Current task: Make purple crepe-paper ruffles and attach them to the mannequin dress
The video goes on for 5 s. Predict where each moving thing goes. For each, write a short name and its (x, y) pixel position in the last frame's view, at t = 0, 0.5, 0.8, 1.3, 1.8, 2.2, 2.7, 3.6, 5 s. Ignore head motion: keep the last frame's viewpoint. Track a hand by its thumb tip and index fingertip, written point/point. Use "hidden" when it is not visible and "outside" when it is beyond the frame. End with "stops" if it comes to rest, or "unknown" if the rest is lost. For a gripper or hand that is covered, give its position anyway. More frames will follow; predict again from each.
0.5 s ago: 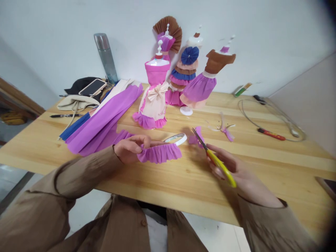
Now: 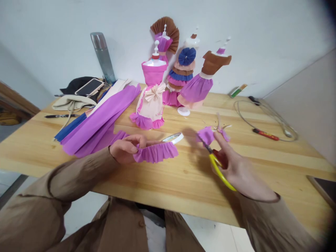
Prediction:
yellow and red handled scissors: (214, 160) (207, 168) (205, 169) (210, 168) (205, 173) (200, 180) (192, 167) (192, 171) (202, 182)
purple crepe-paper ruffle: (156, 152) (155, 152) (155, 153) (155, 154) (154, 155) (156, 158) (154, 159) (156, 158) (152, 162)
white tape roll: (173, 139) (172, 139) (172, 139) (173, 140) (169, 138) (170, 139) (166, 138) (164, 139) (164, 143)
small purple crepe-paper scrap: (206, 136) (198, 143) stops
left hand: (136, 151)/(138, 151) (135, 151)/(134, 150) (134, 152)/(135, 152) (134, 154)/(136, 154) (132, 153)/(133, 155) (133, 157)/(133, 159) (131, 162)/(132, 163) (135, 161)/(135, 163) (136, 156)/(136, 156)
right hand: (206, 159)/(208, 136) (201, 167)/(195, 148) (206, 168)/(188, 147) (205, 170)/(190, 148) unknown

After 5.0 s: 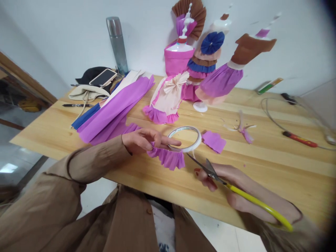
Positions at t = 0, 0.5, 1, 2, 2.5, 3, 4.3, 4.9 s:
yellow and red handled scissors: (225, 183) (216, 176) (211, 172) (209, 175) stops
purple crepe-paper ruffle: (168, 157) (166, 151) (164, 149) (159, 143) (161, 139) (164, 142) (176, 129) (175, 130)
white tape roll: (184, 139) (175, 134) (170, 138) (193, 135) (201, 135) (213, 135) stops
small purple crepe-paper scrap: (214, 141) (214, 141) (214, 141) (212, 144) (221, 147) (235, 151) stops
left hand: (151, 149)/(151, 149) (154, 151)/(155, 149) (155, 151)/(157, 147) (150, 141)/(151, 141) (152, 136)/(152, 136) (157, 136)/(153, 135) (163, 130)/(164, 129) (162, 126)/(160, 133)

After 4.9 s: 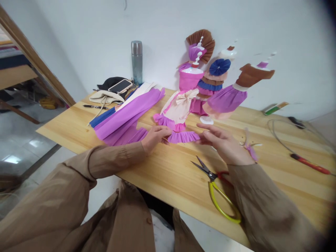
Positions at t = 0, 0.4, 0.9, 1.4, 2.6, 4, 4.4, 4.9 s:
purple crepe-paper ruffle: (183, 137) (177, 143) (181, 152) (185, 150) (175, 134) (163, 124) stops
mannequin in pink dress with cream bow: (186, 97) (186, 97) (186, 97) (186, 97) (179, 96) stops
left hand: (172, 132)/(169, 137) (176, 135)/(174, 143) (169, 135)/(169, 139) (173, 130)/(169, 130) (160, 118)/(168, 123) (159, 120)/(168, 124) (161, 121)/(167, 125) (165, 122)/(167, 126)
right hand: (200, 131)/(195, 126) (180, 141)/(176, 134) (180, 147)/(183, 153) (182, 145)/(186, 148) (170, 130)/(177, 131) (169, 125)/(167, 128) (171, 123)/(170, 125) (172, 123)/(172, 126)

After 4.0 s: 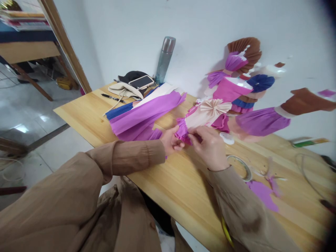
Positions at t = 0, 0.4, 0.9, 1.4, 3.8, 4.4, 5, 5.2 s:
purple crepe-paper ruffle: (183, 131) (184, 131) (184, 130) (183, 130) (182, 132) (185, 132) (189, 135) (190, 135)
left hand: (178, 126)/(188, 133) (180, 127)/(188, 133) (185, 129)/(187, 134) (187, 133)/(188, 134) (189, 134)/(188, 134) (187, 132)/(187, 134) stops
right hand: (191, 134)/(188, 137) (193, 132)/(191, 134) (194, 133)/(193, 135) (193, 132)/(192, 135) (195, 135)/(193, 130) (200, 138)/(197, 135) (201, 136)/(202, 132) (204, 137)/(204, 133)

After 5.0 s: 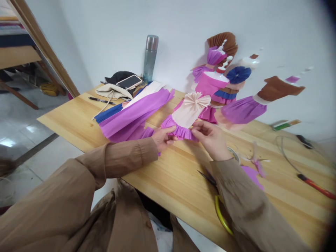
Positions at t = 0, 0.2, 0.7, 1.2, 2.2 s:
right hand: (190, 130)/(191, 126) (193, 130)/(192, 127) (189, 129)/(191, 126) (189, 127)/(192, 130) (187, 127)/(187, 120)

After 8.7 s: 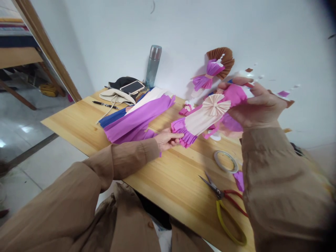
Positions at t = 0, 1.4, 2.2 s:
mannequin in pink dress with cream bow: (216, 106) (213, 112) (214, 108)
left hand: (186, 136)/(183, 132) (183, 133)/(184, 133) (181, 129)/(184, 133)
right hand: (240, 98)/(235, 84) (236, 107)/(231, 90) (239, 100)/(235, 86)

